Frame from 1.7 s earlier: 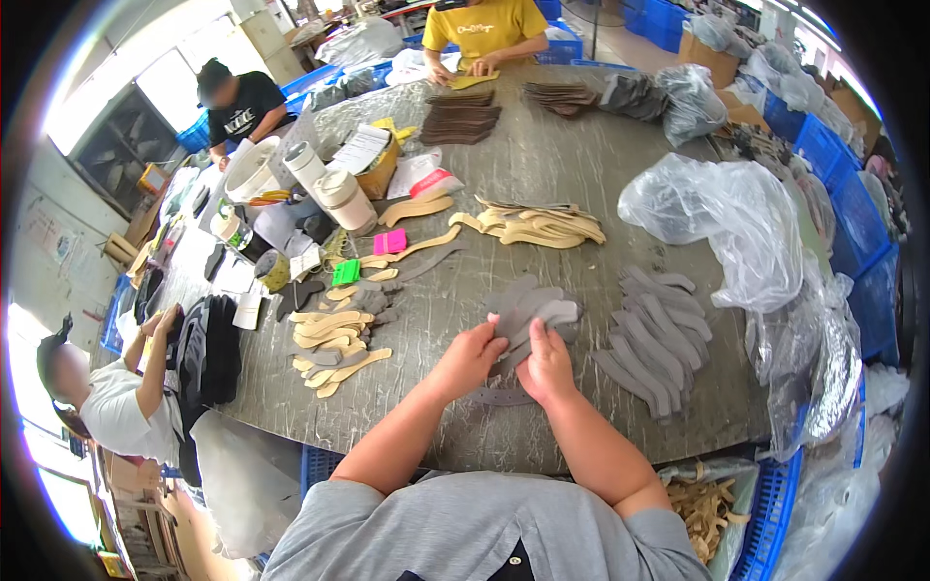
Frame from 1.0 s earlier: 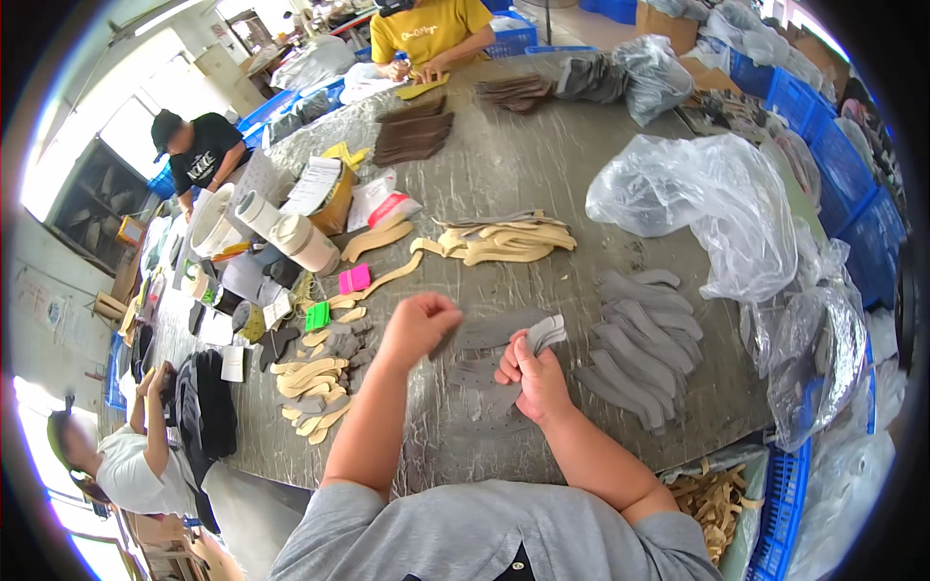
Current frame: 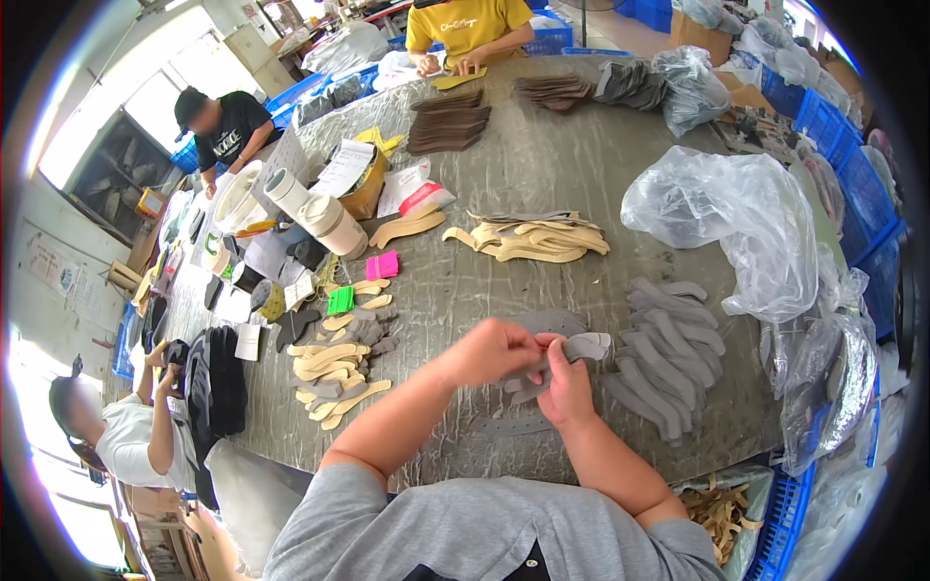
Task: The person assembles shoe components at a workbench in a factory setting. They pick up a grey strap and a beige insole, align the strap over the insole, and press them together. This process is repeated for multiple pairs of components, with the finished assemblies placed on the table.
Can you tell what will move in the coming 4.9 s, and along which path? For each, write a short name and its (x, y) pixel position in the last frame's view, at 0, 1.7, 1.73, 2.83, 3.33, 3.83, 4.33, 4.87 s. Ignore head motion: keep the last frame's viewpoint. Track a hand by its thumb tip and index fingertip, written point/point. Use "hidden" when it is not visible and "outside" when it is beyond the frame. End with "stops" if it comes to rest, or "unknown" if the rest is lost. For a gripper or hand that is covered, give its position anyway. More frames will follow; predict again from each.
bunch of grey strips with tan backing: (559, 357) (542, 356) (542, 358) (531, 372) (566, 346) (564, 348) (545, 362) (527, 384)
left hand: (527, 349)/(531, 344) (515, 361)/(516, 355) (512, 356)/(515, 350) (535, 326)/(531, 329) (525, 277)/(524, 269) (529, 280)/(525, 268) (516, 341)/(527, 339) (509, 371)/(524, 354)
right hand: (556, 337)/(540, 344) (554, 340)/(527, 335) (558, 339)/(527, 336) (515, 361)/(507, 374) (567, 324)/(558, 355) (565, 324)/(555, 345) (565, 329)/(536, 343) (547, 336)/(523, 345)

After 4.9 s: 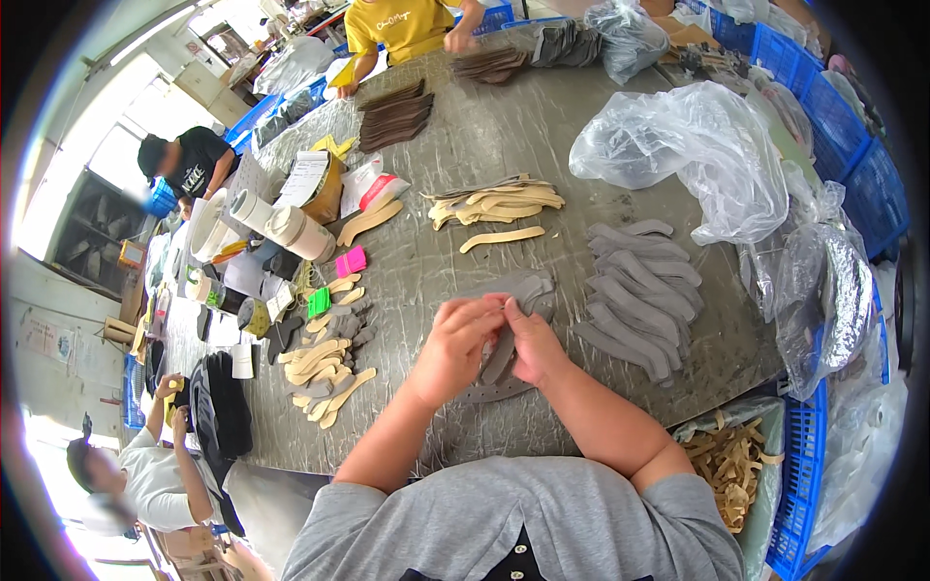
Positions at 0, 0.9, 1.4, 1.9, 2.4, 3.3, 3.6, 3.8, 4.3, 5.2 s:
bunch of grey strips with tan backing: (503, 346) (514, 415) (460, 381) (438, 414) (459, 399) (466, 402) (459, 420) (445, 411) (416, 390) (457, 379)
curved grey strip: hidden hidden hidden hidden hidden hidden (478, 412) (504, 434) (506, 387) (515, 383)
tan backing paper: hidden hidden hidden hidden hidden hidden hidden hidden (607, 409) (577, 368)
left hand: (483, 336)/(493, 316) (502, 431)/(505, 409) (419, 363)/(430, 342) (393, 359)/(432, 353) (423, 425)/(470, 336) (435, 426)/(483, 349) (451, 368)/(470, 361) (480, 394)/(474, 381) (442, 395)/(439, 395) (469, 389)/(464, 389)
right hand: (514, 296)/(493, 309) (530, 420)/(521, 403) (503, 407)/(487, 390) (468, 416)/(464, 400) (471, 383)/(471, 388) (480, 400)/(480, 404) (495, 383)/(484, 383) (500, 384)/(490, 386) (601, 352)/(602, 342) (560, 374)/(570, 371)

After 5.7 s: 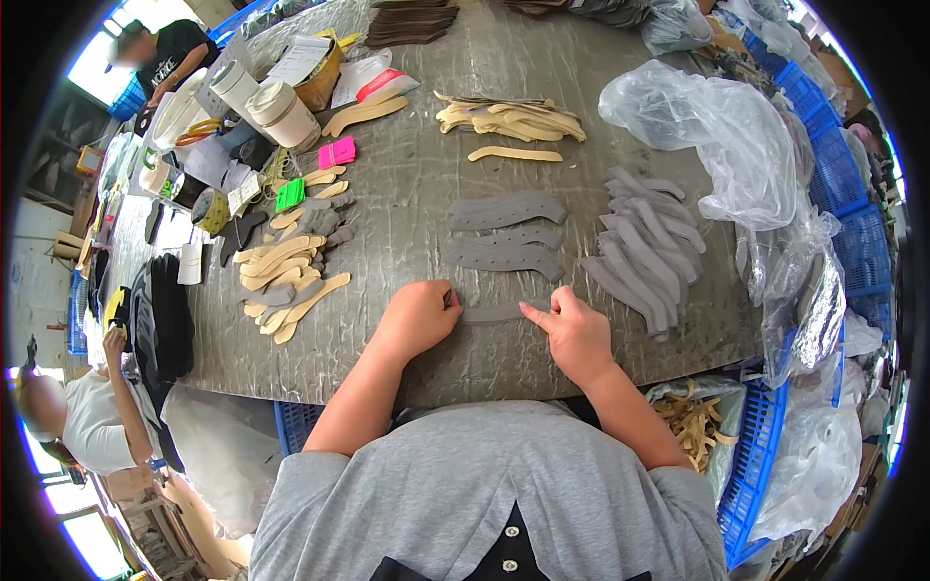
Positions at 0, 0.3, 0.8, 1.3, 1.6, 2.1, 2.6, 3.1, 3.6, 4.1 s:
bunch of grey strips with tan backing: (448, 299) (457, 308) (409, 306) (410, 315) (411, 322) (413, 336) hidden hidden hidden (415, 293)
curved grey strip: (494, 312) (501, 314) (649, 242) (649, 251) stops
curved grey strip: hidden hidden hidden hidden hidden hidden hidden (493, 378) (500, 339) (505, 305)
grey perforated shoe panel: (494, 320) (494, 320) (653, 243) (668, 273) (668, 273) hidden hidden hidden hidden hidden
tan backing paper: hidden hidden hidden hidden outside (576, 431) (539, 370) (535, 358) (558, 318) (579, 348)
left hand: (456, 310)/(447, 305) (479, 312)/(474, 309) (498, 283)/(503, 254) (496, 317)/(485, 272) (496, 316)/(491, 271) (543, 374)/(508, 243) (538, 369)/(524, 256) (513, 300)/(518, 279) (476, 308)/(473, 301) (439, 299)/(435, 298)
right hand: (547, 322)/(524, 310) (521, 323)/(521, 304) (646, 295)/(650, 278) unknown

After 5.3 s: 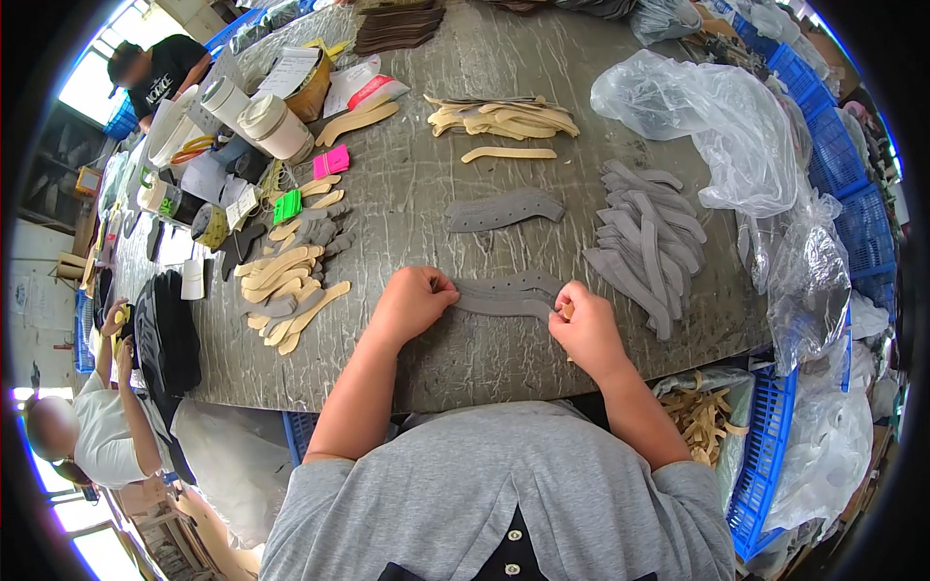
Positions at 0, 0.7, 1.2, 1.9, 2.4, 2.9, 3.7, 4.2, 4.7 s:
bunch of grey strips with tan backing: (434, 285) (441, 286) hidden hidden (484, 323) hidden hidden (398, 346) (335, 344)
curved grey strip: (503, 306) (500, 306) (652, 253) (653, 265) (653, 265) (653, 265) hidden hidden hidden
curved grey strip: hidden hidden hidden hidden hidden hidden (433, 401) (502, 348) (432, 304)
grey perforated shoe panel: (503, 299) (503, 299) (654, 254) (653, 265) (653, 265) (653, 265) hidden hidden hidden
grey perforated shoe panel: hidden hidden (513, 302) (513, 302) (513, 302) (513, 302) (513, 302) (513, 302) (472, 310)
tan backing paper: hidden (614, 344) (693, 349) hidden hidden hidden (472, 394) hidden hidden
tan backing paper: (567, 309) hidden hidden (511, 343) (521, 331) (507, 340) (481, 339) hidden hidden
left hand: (452, 296)/(445, 295) (453, 294)/(447, 290) (475, 288)/(470, 268) (541, 368)/(502, 258) (476, 347)/(508, 262) (507, 395)/(494, 254) (455, 357)/(456, 348) (431, 334)/(424, 319) (367, 328)/(364, 327)
right hand: (554, 313)/(561, 306) (543, 331)/(520, 308) (634, 296)/(633, 288) (488, 357)/(496, 334) (499, 330)/(496, 326) (490, 345)/(490, 334) (470, 342)/(458, 341) (709, 398)/(717, 393) (483, 368)/(486, 307)

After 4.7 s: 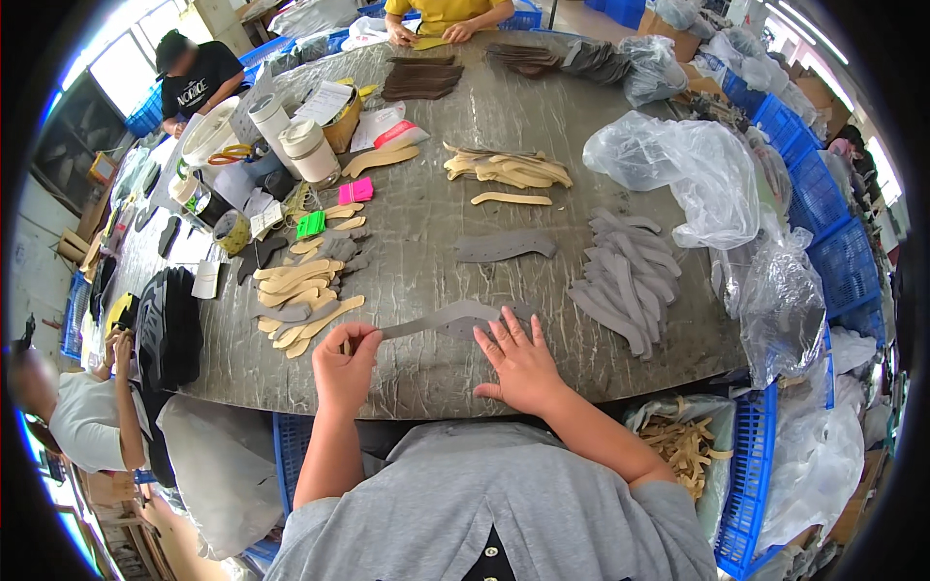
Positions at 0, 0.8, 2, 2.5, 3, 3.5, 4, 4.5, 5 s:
bunch of grey strips with tan backing: (347, 346) (418, 327) (420, 336) (422, 344) (424, 352) (488, 334) (492, 335) (444, 332) (405, 329)
curved grey strip: (439, 318) (484, 339) (471, 340) (557, 329) hidden hidden hidden hidden hidden
curved grey strip: hidden hidden hidden hidden hidden hidden hidden (505, 326) (489, 338)
grey perforated shoe panel: (472, 328) (484, 326) (484, 326) (558, 327) hidden hidden hidden hidden hidden
tan backing paper: hidden hidden hidden hidden hidden hidden hidden (551, 314) (557, 370)
left hand: (379, 334)/(376, 333) (435, 335)/(429, 333) (439, 336)/(434, 334) (494, 340)/(494, 325) (528, 365)/(499, 287) (511, 377)/(504, 289) (504, 350)/(513, 297) (468, 333)/(470, 324) (434, 335)/(430, 338)
right hand: (478, 385)/(483, 329) (527, 340)/(533, 334) (497, 353)/(496, 333) (571, 338)/(579, 338) (512, 343)/(518, 328) (490, 347)/(487, 349) (499, 348)/(497, 350) (563, 309)/(563, 306) (540, 340)/(545, 333)

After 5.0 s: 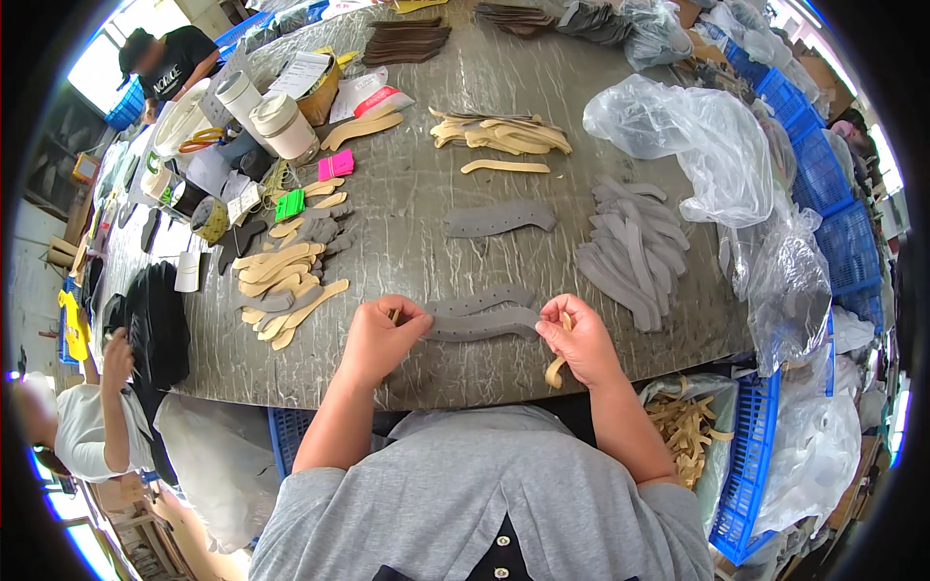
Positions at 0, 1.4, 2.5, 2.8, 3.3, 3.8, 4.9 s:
bunch of grey strips with tan backing: (394, 315) (426, 322) hidden hidden (475, 342) hidden hidden
curved grey strip: (485, 322) (462, 331) hidden hidden hidden hidden hidden
tan backing paper: (558, 356) hidden hidden hidden (512, 391) (515, 397) (586, 403)
left hand: (425, 320)/(421, 323) (432, 328)/(427, 325) (520, 385)/(496, 281) (509, 394)/(494, 278) (477, 383)/(494, 279) (491, 397)/(502, 285) (431, 316)/(425, 317)
right hand: (540, 323)/(545, 316) (508, 348)/(481, 331) (474, 367)/(481, 354) (477, 358)/(478, 353) (482, 352)/(481, 357) (487, 360)/(487, 365) (557, 342)/(565, 337)

